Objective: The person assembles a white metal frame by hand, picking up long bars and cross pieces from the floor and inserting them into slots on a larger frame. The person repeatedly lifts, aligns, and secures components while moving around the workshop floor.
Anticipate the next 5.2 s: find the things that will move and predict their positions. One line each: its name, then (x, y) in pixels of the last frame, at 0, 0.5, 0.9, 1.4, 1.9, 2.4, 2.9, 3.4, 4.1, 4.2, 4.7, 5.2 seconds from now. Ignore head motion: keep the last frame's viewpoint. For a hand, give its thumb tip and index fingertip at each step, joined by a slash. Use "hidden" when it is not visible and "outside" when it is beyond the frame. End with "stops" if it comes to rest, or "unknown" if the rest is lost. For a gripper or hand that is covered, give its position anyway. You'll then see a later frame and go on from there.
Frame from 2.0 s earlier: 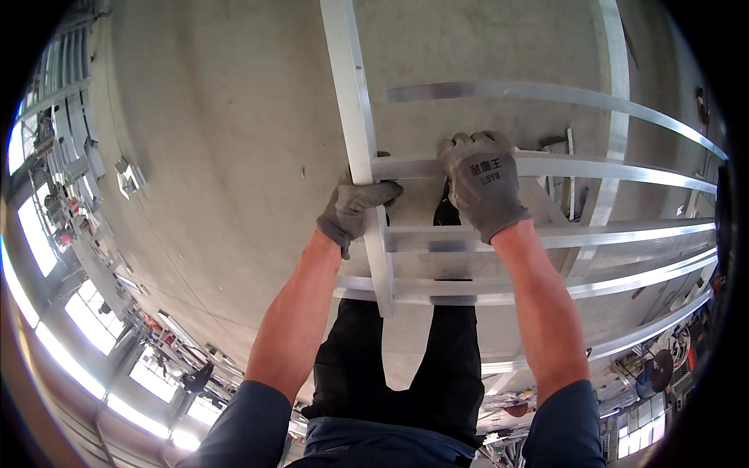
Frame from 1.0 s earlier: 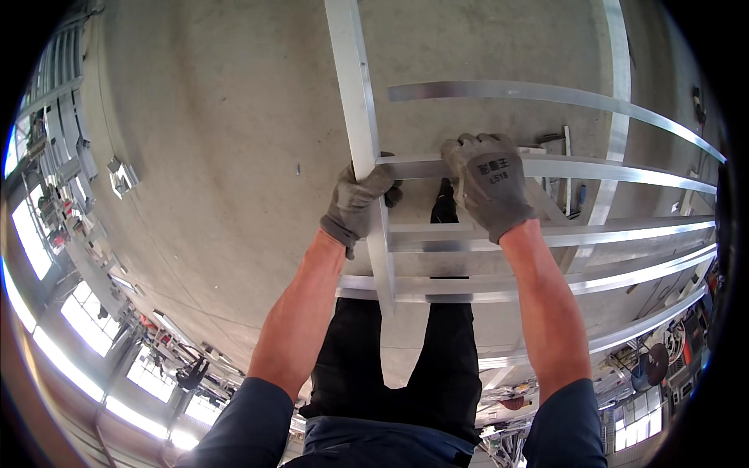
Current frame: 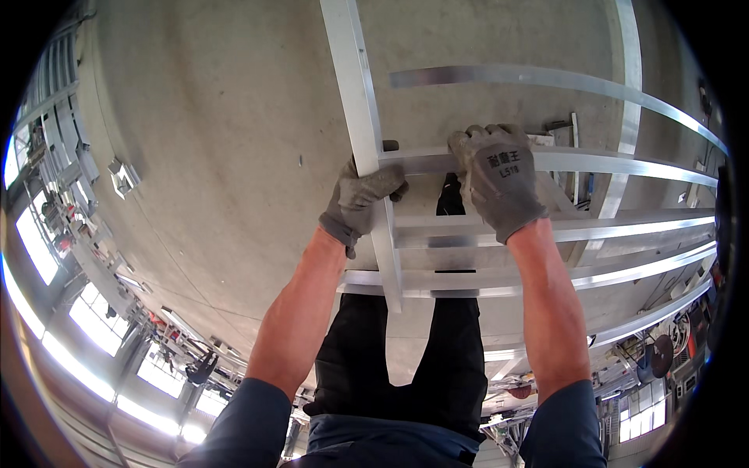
slotted metal rail: (360, 115) (363, 111) (355, 111) (341, 104) (342, 105) (349, 107) (386, 81) (442, 49) (447, 13) (458, 11) (444, 23) (439, 44)
square metal tube: (614, 164) (616, 161) (614, 162) (607, 162) (600, 157) (605, 161) (631, 164) (648, 164) (661, 168) (665, 166) (632, 153) (632, 153)
left hand: (397, 168)/(397, 149) (394, 163)/(397, 149) (389, 162)/(393, 147) (393, 173)/(387, 148) (392, 184)/(394, 151) (400, 181)/(405, 163) (418, 187)/(407, 181) (425, 186)/(407, 176) (428, 199)/(416, 184) (433, 196)/(425, 185) (414, 230)/(419, 198) (441, 262)/(429, 246)
right hand: (466, 165)/(463, 151) (465, 156)/(462, 148) (463, 159)/(462, 150) (457, 155)/(456, 151) (453, 162)/(456, 152) (438, 160)/(438, 151) (496, 156)/(492, 140) (502, 161)/(499, 135) (508, 163)/(514, 138) (505, 162)/(512, 137) (509, 193)/(515, 155) (558, 240)/(548, 219)

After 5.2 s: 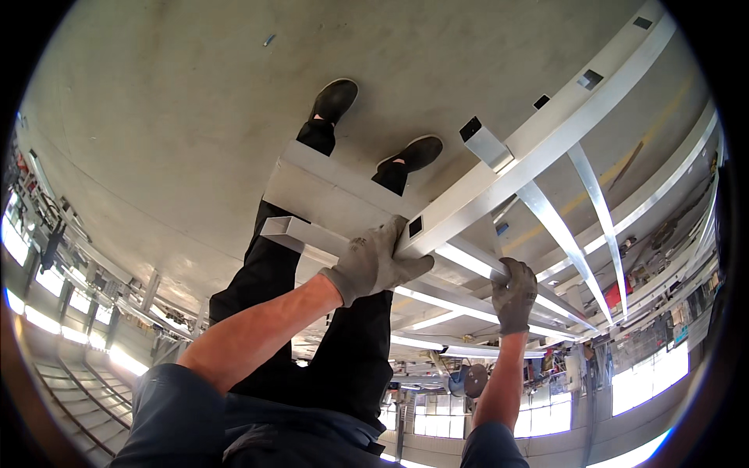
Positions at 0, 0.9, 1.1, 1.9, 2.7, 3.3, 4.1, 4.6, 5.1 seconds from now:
slotted metal rail: (573, 111) (487, 154) (459, 154) (559, 53) (567, 18) (560, 9) outside outside outside
square metal tube: (606, 222) (606, 222) (606, 222) (606, 222) (635, 238) (633, 239) (627, 231) stops
square metal tube: (538, 300) (540, 299) (543, 294) (630, 337) stops
left hand: (429, 265)/(406, 233) (417, 265)/(401, 244) (407, 261)/(390, 243) (384, 251)/(368, 217) (590, 116)/(568, 92) (594, 116)/(573, 81) (589, 43)/(552, 67) (585, 36)/(548, 58) (582, 35)/(543, 53)
right hand: (499, 281)/(503, 263) (486, 273)/(492, 261) (477, 257)/(488, 239) (574, 183)/(606, 162) (607, 170)/(617, 158) (593, 158)/(607, 149) (594, 155)/(603, 151) (591, 154)/(602, 147) (585, 133)/(589, 131)

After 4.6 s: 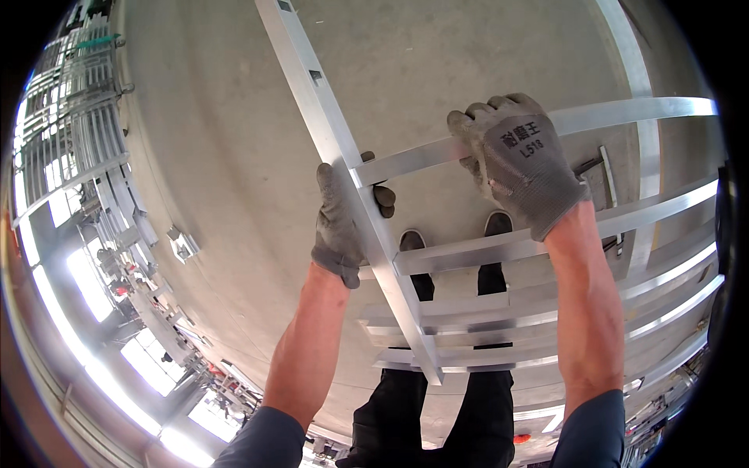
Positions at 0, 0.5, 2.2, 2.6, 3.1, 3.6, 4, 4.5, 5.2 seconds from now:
slotted metal rail: (322, 111) (318, 113) (340, 14) (340, 14) (340, 14) (340, 14) (340, 14) (278, 25) (266, 32)
square metal tube: (620, 111) (619, 110) (684, 93) (684, 93) (684, 93) (684, 93) (684, 93) hidden hidden
left hand: (319, 163)/(372, 160) (316, 169)/(369, 161) (305, 373)/(298, 370) (270, 334)/(270, 321) (184, 237)/(191, 229) (155, 80)/(168, 77) outside outside outside
right hand: (473, 152)/(468, 134) (443, 154)/(445, 145) (415, 413)/(429, 400) (369, 392)/(386, 381) (240, 324)/(263, 297) (207, 7)/(242, 6) outside outside outside

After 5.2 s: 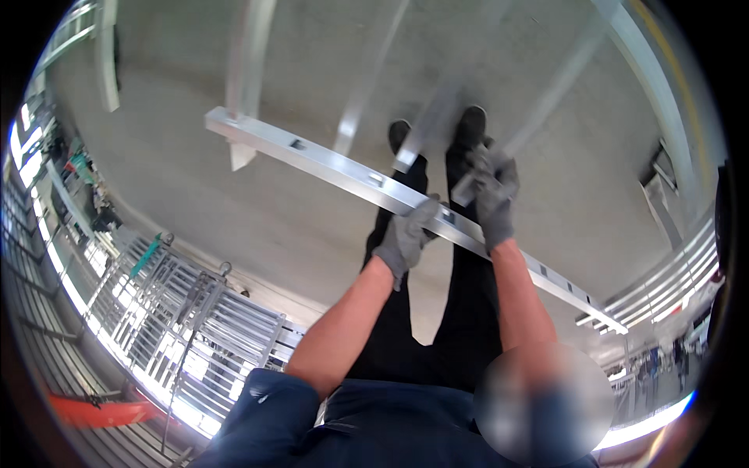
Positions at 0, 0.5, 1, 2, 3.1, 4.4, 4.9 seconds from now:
slotted metal rail: (454, 228) (455, 234) (457, 239) (455, 239) (442, 238) (449, 238) (451, 239)
square metal tube: (573, 64) (558, 80) (564, 84) (555, 85) (549, 91) (552, 99) (578, 56)
left hand: (427, 203)/(439, 199) (431, 200)/(442, 189) (433, 200)/(443, 193) (435, 199)/(443, 185) (427, 200)/(438, 190) (417, 190)/(440, 196) (408, 188)/(419, 200)
right hand: (480, 161)/(486, 142) (470, 178)/(473, 155) (479, 182)/(472, 167) (477, 178)/(470, 164) (459, 192)/(454, 189) (502, 104)/(498, 118) (493, 109)/(488, 115)

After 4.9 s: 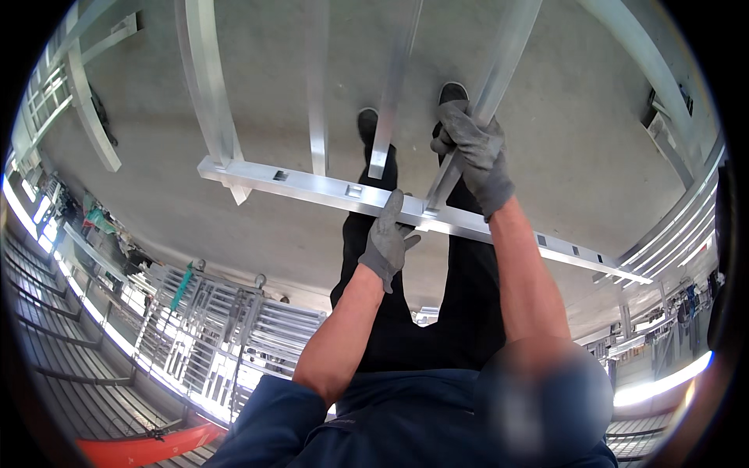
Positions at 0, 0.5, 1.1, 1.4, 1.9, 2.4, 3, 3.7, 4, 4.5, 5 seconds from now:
slotted metal rail: (454, 222) (402, 208) (389, 207) (383, 208) (380, 209) (384, 209) (383, 210) (394, 208) (392, 208) stops
square metal tube: (515, 35) (441, 47) stops
square metal tube: (406, 29) (406, 29) (410, 41) (413, 33) (414, 41) (415, 45) (418, 49) (417, 46) (423, 44) stops
left hand: (391, 194)/(408, 198) (341, 180)/(365, 179) (353, 182)/(372, 171) (349, 180)/(371, 172) (351, 183)/(375, 175) (356, 184)/(375, 174) (358, 182)/(375, 171) (334, 175)/(359, 179) (338, 180)/(358, 180) (335, 180)/(356, 177) (330, 178)/(353, 175)
right hand: (445, 110)/(444, 113) (368, 119)/(429, 91) (362, 108)/(366, 112) (358, 123)/(360, 129) (358, 126)/(360, 132) (360, 120)/(365, 125) (358, 127)/(362, 133) (364, 71)/(368, 79) (363, 77)/(364, 84) (361, 83)/(364, 93) (363, 82)/(362, 97)

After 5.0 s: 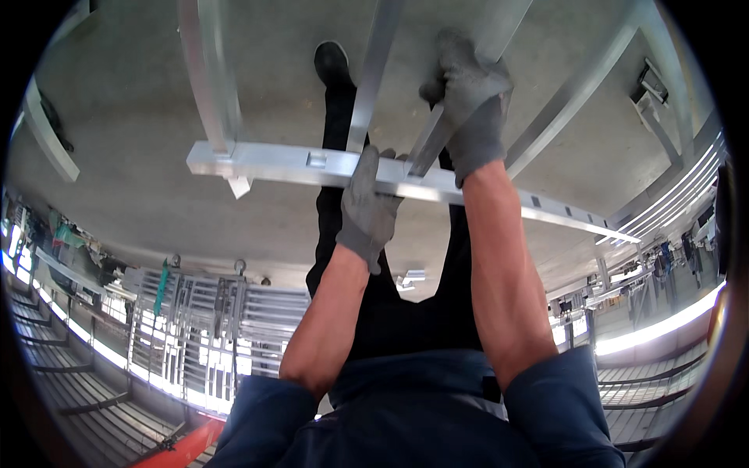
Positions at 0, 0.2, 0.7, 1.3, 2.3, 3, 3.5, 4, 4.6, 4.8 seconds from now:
slotted metal rail: (439, 187) (443, 191) (449, 192) (443, 192) (437, 196) (445, 195) (411, 185) (434, 193) (422, 194) (422, 192)
square metal tube: (386, 23) (386, 23) (384, 3) outside outside outside (336, 12) stops
left hand: (372, 156)/(387, 151) (329, 165)/(359, 156) (336, 158)/(332, 140) (298, 155)/(332, 134) (313, 146)/(333, 126) (311, 155)/(334, 139) (288, 173)/(313, 163) (379, 174)/(386, 161) (381, 169)/(394, 155) (373, 164)/(390, 152)
right hand: (442, 44)/(438, 61) (506, 66)/(523, 49) (328, 83)/(338, 87) (313, 76)/(321, 80) (312, 86)/(315, 98) (309, 122)/(322, 119) (371, 89)/(369, 64) (414, 101)/(415, 103) (422, 120)/(422, 130) (420, 112)/(420, 122)

